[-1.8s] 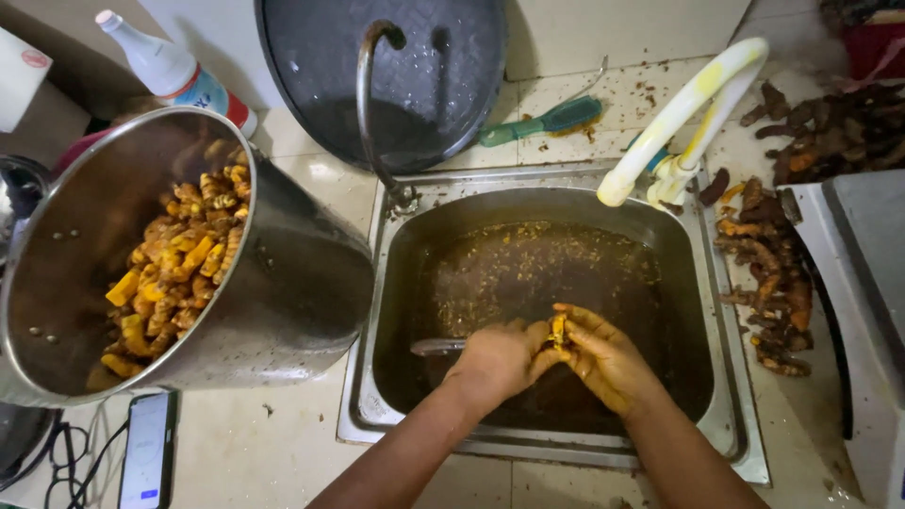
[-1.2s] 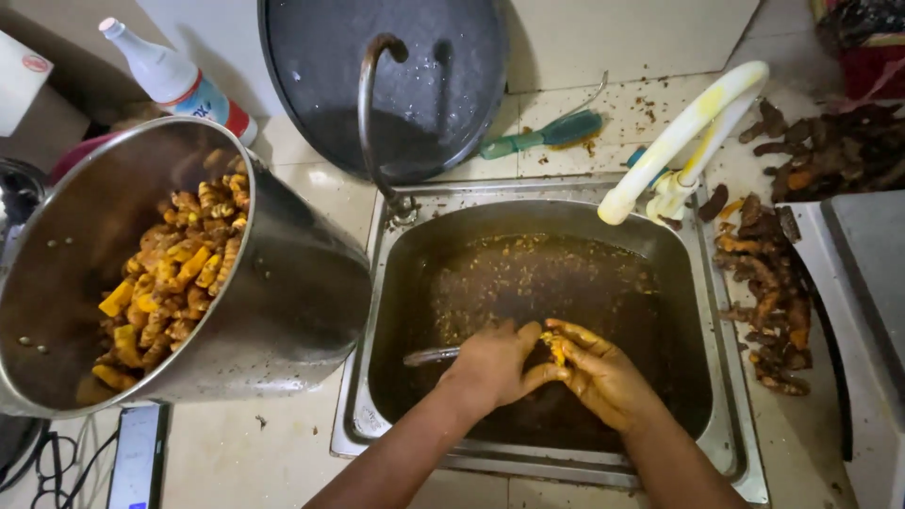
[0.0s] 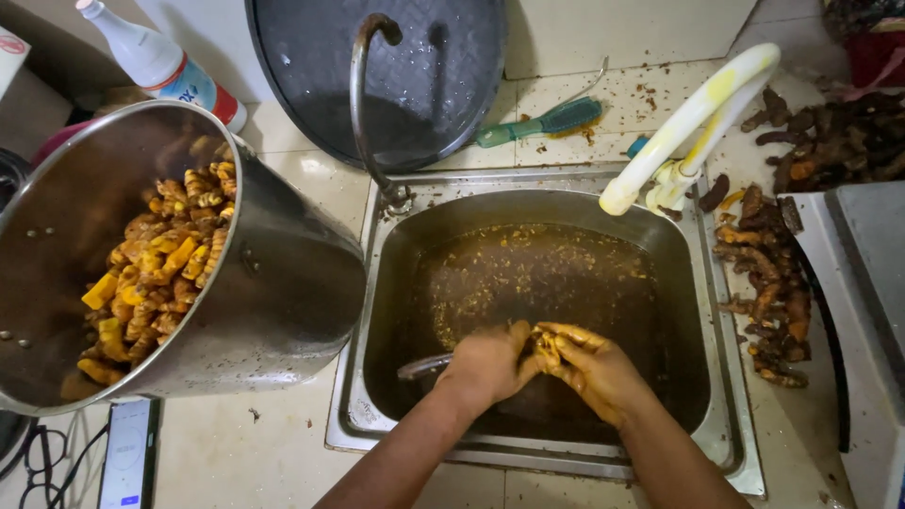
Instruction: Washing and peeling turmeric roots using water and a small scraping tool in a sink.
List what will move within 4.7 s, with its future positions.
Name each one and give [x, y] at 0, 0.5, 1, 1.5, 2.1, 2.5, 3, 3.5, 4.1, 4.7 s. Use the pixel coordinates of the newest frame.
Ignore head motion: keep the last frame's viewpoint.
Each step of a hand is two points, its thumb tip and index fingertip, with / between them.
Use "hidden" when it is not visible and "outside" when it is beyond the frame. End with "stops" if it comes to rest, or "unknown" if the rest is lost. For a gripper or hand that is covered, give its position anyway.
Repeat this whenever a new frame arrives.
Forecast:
small metal knife: [441, 363] [442, 371] [447, 359] [449, 357] [448, 361] [450, 368] [448, 374] [535, 331] [450, 361] [446, 359]
knobby turmeric root: [549, 348] [554, 352] [554, 349] [555, 354] [555, 348] [559, 346] [553, 329] [560, 317] stops
left hand: [549, 363]/[520, 341] [557, 369]/[529, 345] [556, 369]/[526, 338] [554, 369]/[527, 342] [548, 369]/[528, 345] [544, 366]/[527, 363] [538, 352]/[510, 330] [552, 334]/[542, 327] [558, 331]/[545, 324] [551, 335]/[532, 320]
right hand: [554, 342]/[541, 327] [554, 349]/[540, 327] [556, 345]/[542, 325] [555, 348]/[543, 330] [557, 341]/[552, 325] [563, 338]/[557, 323] [543, 331]/[542, 315] [556, 321]/[551, 302] [558, 304]/[547, 302] [558, 304]/[549, 301]

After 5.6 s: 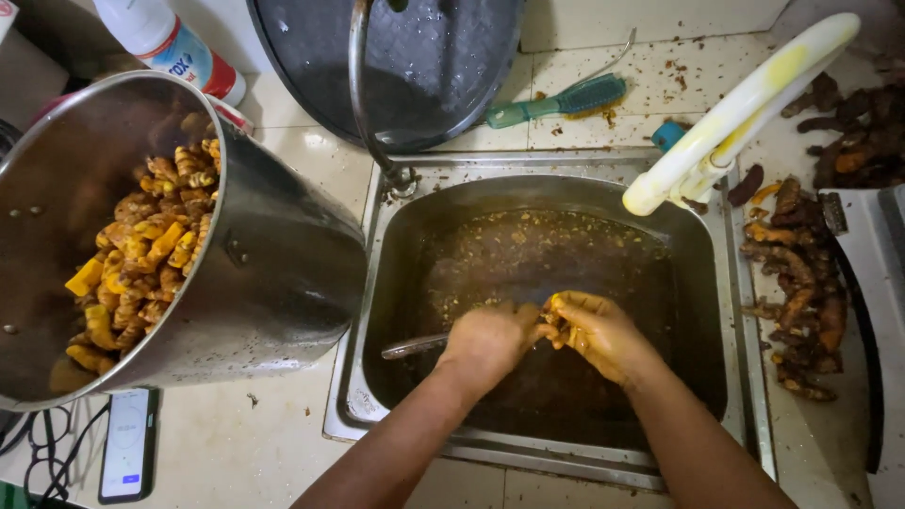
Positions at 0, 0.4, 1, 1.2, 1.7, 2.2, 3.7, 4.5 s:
small metal knife: [436, 341] [442, 331] [446, 328] [442, 327] [448, 326] [441, 337] [459, 346] [463, 368]
knobby turmeric root: [557, 322] [558, 327] [558, 334] [560, 332] [565, 322] [565, 323] [574, 310] [558, 295]
left hand: [539, 332]/[527, 324] [552, 344]/[527, 316] [553, 347]/[531, 341] [552, 346]/[532, 320] [561, 341]/[539, 339] [558, 341]/[539, 327] [546, 310]/[543, 271] [544, 297]/[547, 281]
right hand: [556, 303]/[550, 309] [556, 305]/[552, 309] [552, 314]/[546, 319] [552, 311]/[548, 316] [560, 307]/[557, 308] [558, 305]/[556, 314] [579, 274]/[575, 299] [566, 290]/[562, 310]

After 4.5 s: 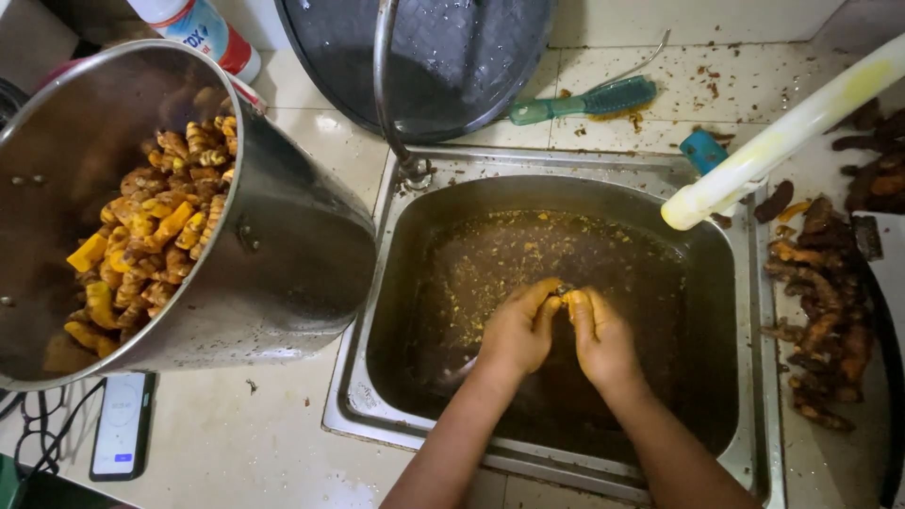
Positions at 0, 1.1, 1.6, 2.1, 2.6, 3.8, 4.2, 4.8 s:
small metal knife: [467, 368] hidden [435, 380] [433, 374] [429, 377] hidden hidden [466, 335]
knobby turmeric root: [568, 298] [305, 130] hidden hidden hidden hidden hidden hidden
handful of small turmeric roots: hidden hidden hidden [577, 388] [550, 323] [589, 324] [588, 305] [587, 303]
left hand: [554, 300]/[558, 284] [430, 283]/[451, 276] [428, 297]/[426, 281] [427, 297]/[429, 279] [427, 297]/[427, 280] [541, 298]/[547, 289] [551, 308]/[545, 293] [586, 315]/[551, 295]
right hand: [577, 294]/[570, 314] [265, 159]/[258, 129] [534, 339]/[525, 321] [578, 391]/[550, 371] [539, 314]/[524, 303] [602, 295]/[580, 293] [592, 290]/[580, 273] [594, 290]/[578, 269]

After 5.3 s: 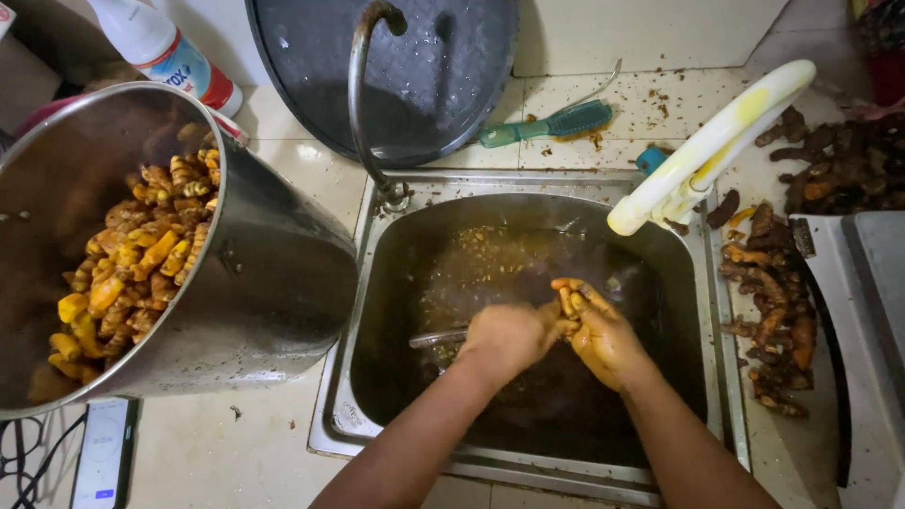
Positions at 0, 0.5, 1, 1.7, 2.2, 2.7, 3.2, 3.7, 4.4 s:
small metal knife: [454, 336] [445, 345] [440, 340] [449, 335] [440, 342] [448, 339] [436, 351] [435, 356] [433, 360]
handful of small turmeric roots: [568, 308] [570, 309] [564, 320] [567, 322] [568, 324] [566, 325] [560, 329] [555, 334] [557, 343]
left hand: [562, 339]/[540, 327] [567, 335]/[537, 313] [559, 338]/[534, 310] [564, 345]/[533, 338] [560, 347]/[535, 336] [560, 357]/[533, 348] [559, 357]/[531, 331] [560, 362]/[529, 325] [552, 364]/[524, 347]
right hand: [571, 296]/[556, 282] [575, 300]/[564, 291] [574, 304]/[558, 296] [571, 300]/[557, 298] [571, 304]/[561, 304] [567, 304]/[561, 308] [564, 312]/[571, 320] [560, 315]/[563, 329] [553, 322]/[557, 329]

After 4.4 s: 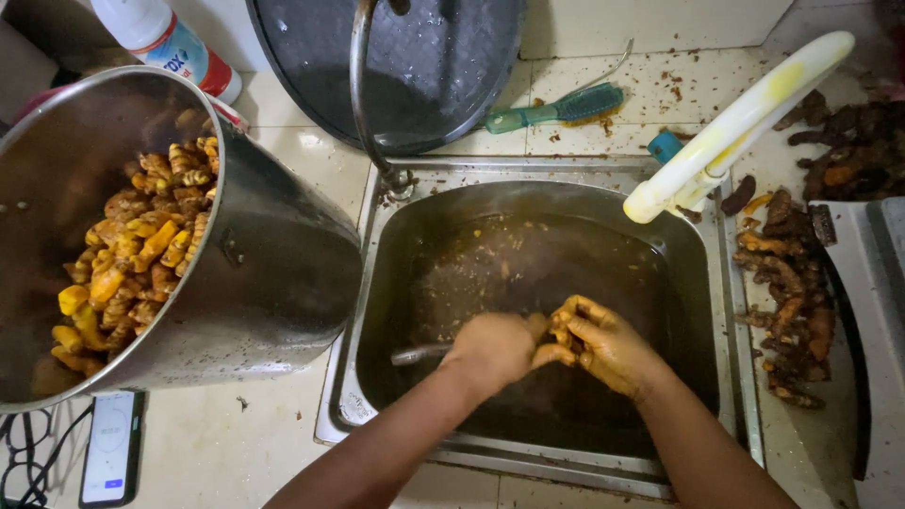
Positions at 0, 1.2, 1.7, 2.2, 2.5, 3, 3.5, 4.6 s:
handful of small turmeric roots: [564, 332] [560, 327] [560, 331] [560, 329] [555, 336] [554, 338] [556, 340] [593, 320]
left hand: [559, 354]/[530, 337] [565, 357]/[529, 329] [556, 353]/[530, 330] [543, 352]/[522, 341] [549, 358]/[521, 327] [548, 358]/[518, 330] [547, 361]/[520, 336] [557, 321]/[553, 291]
right hand: [560, 311]/[564, 319] [561, 311]/[563, 314] [560, 309]/[549, 308] [561, 307]/[559, 317] [555, 313]/[549, 321] [553, 312]/[554, 323] [557, 312]/[552, 321] [604, 286]/[593, 299]

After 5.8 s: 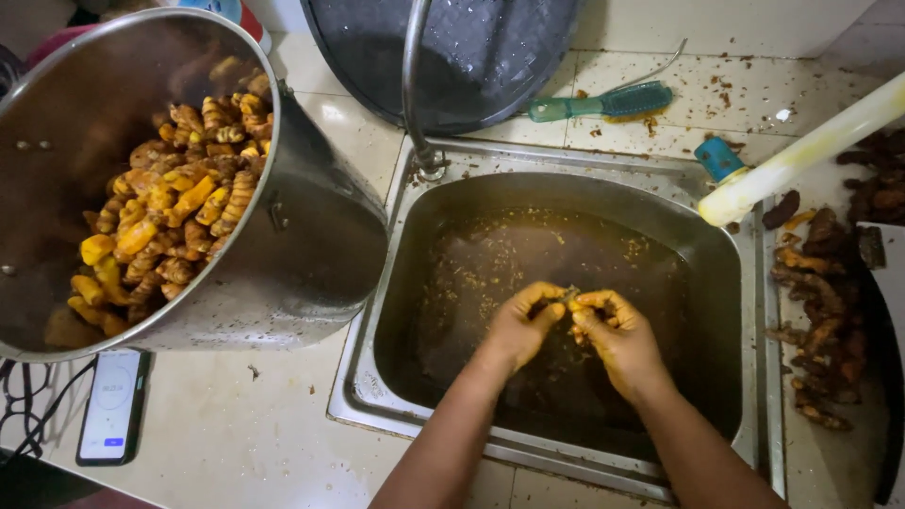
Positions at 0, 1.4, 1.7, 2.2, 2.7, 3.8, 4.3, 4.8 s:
left hand: [561, 306]/[561, 292] [564, 320]/[559, 304] [563, 304]/[563, 287] [563, 305]/[563, 291] [567, 311]/[568, 295] [566, 308]/[568, 300] [580, 320]/[576, 300] [583, 319]/[579, 287]
right hand: [578, 311]/[582, 302] [580, 312]/[584, 300] [577, 312]/[584, 298] [577, 312]/[585, 294] [581, 311]/[591, 290] [585, 315]/[584, 304] [589, 306]/[591, 299] [600, 299]/[592, 293]

